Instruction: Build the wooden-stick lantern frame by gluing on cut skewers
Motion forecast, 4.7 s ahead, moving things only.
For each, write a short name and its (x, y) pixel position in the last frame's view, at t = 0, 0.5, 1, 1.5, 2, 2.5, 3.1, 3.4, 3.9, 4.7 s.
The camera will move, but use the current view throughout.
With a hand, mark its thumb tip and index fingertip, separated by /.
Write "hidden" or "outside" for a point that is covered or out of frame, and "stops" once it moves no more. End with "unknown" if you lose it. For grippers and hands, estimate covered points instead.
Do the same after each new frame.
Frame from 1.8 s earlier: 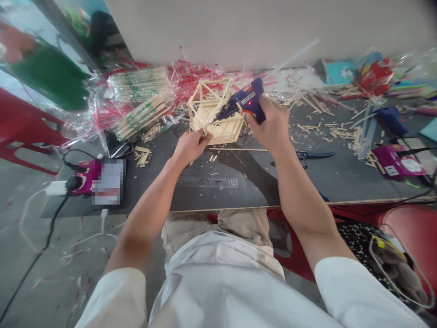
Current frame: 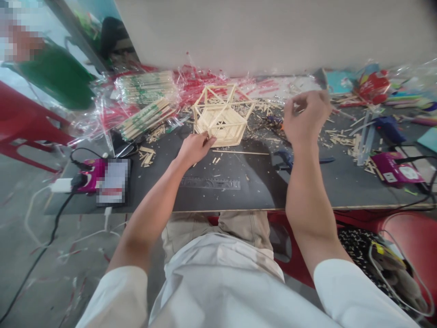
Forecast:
short cut skewer: hidden hidden hidden (214, 143) (216, 128) (213, 131) stops
right hand: (285, 103)/(286, 109) (214, 159)/(209, 160) (216, 162)/(213, 164) (218, 148)/(216, 151) (221, 124)/(221, 126) (218, 125)/(217, 128) (219, 126)/(218, 128) (217, 128)/(215, 128) (218, 128)/(211, 129) (215, 126)/(211, 130)

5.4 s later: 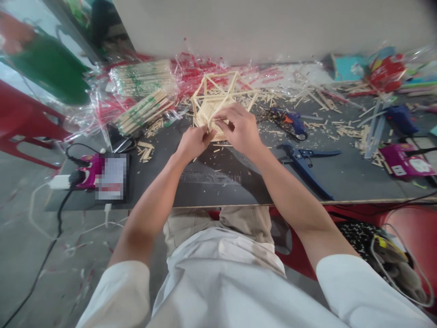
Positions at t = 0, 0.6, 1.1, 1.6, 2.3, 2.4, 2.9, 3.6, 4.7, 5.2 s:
left hand: (215, 131)/(206, 141) (214, 132)/(206, 140) (215, 132)/(208, 140) (214, 131)/(208, 139) (212, 130)/(203, 125) (212, 127)/(199, 118) (205, 120)/(200, 120) (223, 144)/(218, 148) (219, 148)/(218, 146) (218, 148)/(218, 146)
right hand: (215, 121)/(213, 122) (214, 122)/(214, 121) (218, 121)/(215, 120) (233, 113)/(226, 112) (268, 93)/(266, 95) (266, 95)/(265, 97) (263, 96)/(265, 100) (270, 92)/(263, 97) (265, 93)/(265, 100) (275, 91)/(265, 95)

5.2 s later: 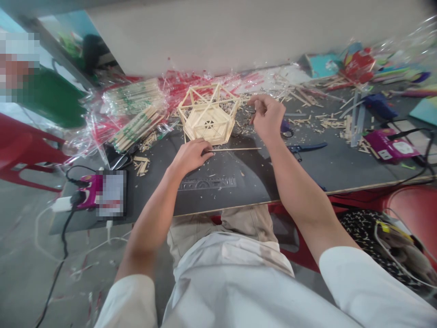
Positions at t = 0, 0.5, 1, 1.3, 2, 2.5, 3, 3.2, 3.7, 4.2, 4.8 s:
blue hot glue gun: (285, 127) (285, 127) (285, 127) (285, 127) (272, 116) (274, 113) (269, 84) (260, 88) (257, 90) (256, 92) (260, 90)
left hand: (211, 154)/(210, 152) (211, 154)/(211, 153) (211, 154)/(210, 152) (209, 155)/(208, 155) (208, 157)/(208, 159) (201, 154)/(207, 155) (212, 151)/(212, 151) stops
right hand: (255, 97)/(247, 101) (246, 101)/(246, 105) (252, 97)/(248, 105) (246, 105)/(248, 108) (262, 118)/(275, 109) (262, 117)/(274, 112) (250, 104)/(257, 92) (248, 102)/(256, 93) (251, 103)/(259, 97) (251, 105)/(257, 99) (262, 106)/(262, 95)

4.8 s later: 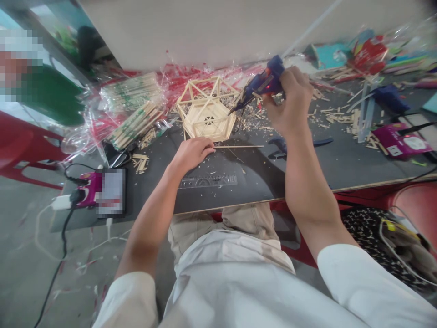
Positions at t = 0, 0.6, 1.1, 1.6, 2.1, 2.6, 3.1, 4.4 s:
blue hot glue gun: (263, 82) (263, 83) (272, 82) (269, 109) (286, 114) stops
short cut skewer: hidden hidden hidden hidden hidden (217, 139) (216, 140) (211, 121)
left hand: (212, 149)/(212, 149) (211, 149)/(212, 150) (212, 149)/(212, 150) (213, 147)/(213, 146) (212, 143)/(217, 142) (213, 143)/(214, 139) (214, 144)/(213, 141) (194, 121)/(190, 128)
right hand: (264, 99)/(265, 88) (267, 95)/(265, 88) (272, 99)/(273, 87) (264, 106)/(269, 103) (239, 107)/(237, 115) (220, 146)/(221, 143) (218, 147)/(221, 145) (229, 117)/(230, 119)

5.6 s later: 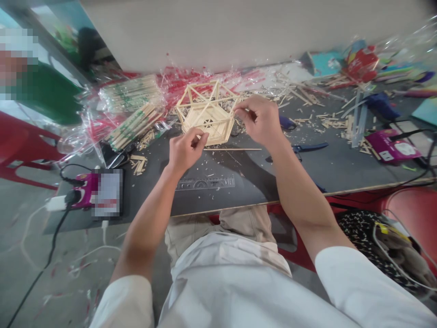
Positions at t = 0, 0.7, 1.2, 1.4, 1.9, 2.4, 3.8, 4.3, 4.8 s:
left hand: (207, 135)/(202, 139) (221, 146)/(223, 123) (221, 146)/(224, 125) (220, 147)/(224, 125) (220, 146)/(225, 126) (219, 144)/(224, 125) (222, 146)/(223, 123) (220, 144)/(223, 122) (213, 140)/(217, 127)
right hand: (234, 113)/(231, 114) (229, 116)/(231, 120) (228, 116)/(229, 120) (228, 115)/(229, 120) (227, 113)/(227, 119) (226, 116)/(225, 119) (220, 118)/(224, 121) (220, 118)/(224, 121) (236, 107)/(231, 114)

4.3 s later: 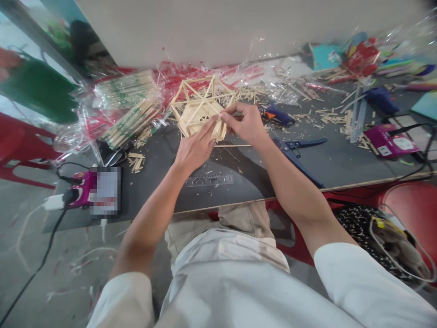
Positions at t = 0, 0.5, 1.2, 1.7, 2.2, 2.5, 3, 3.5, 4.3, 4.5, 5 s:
long wooden skewer: (233, 146) (233, 146) (233, 146) (233, 146) (233, 146) (226, 146) (227, 139) (232, 115) (224, 115) (216, 120) (218, 122)
left hand: (218, 140)/(221, 119) (211, 136)/(215, 123) (201, 129)/(200, 118) (200, 128)/(197, 119) (201, 131)/(201, 133) (199, 133)/(199, 135) (199, 133)/(198, 136) (202, 130)/(204, 137) (199, 124)/(200, 134) (201, 125)/(203, 133) (200, 125)/(197, 122)
right hand: (217, 114)/(221, 118) (233, 102)/(229, 110) (239, 102)/(232, 105) (234, 101)/(232, 112) (226, 119)/(229, 118) (224, 149)/(225, 146) (221, 145)/(220, 141) (230, 110)/(231, 113) (248, 88)/(247, 92) (231, 108)/(232, 109) (217, 122)/(214, 125)

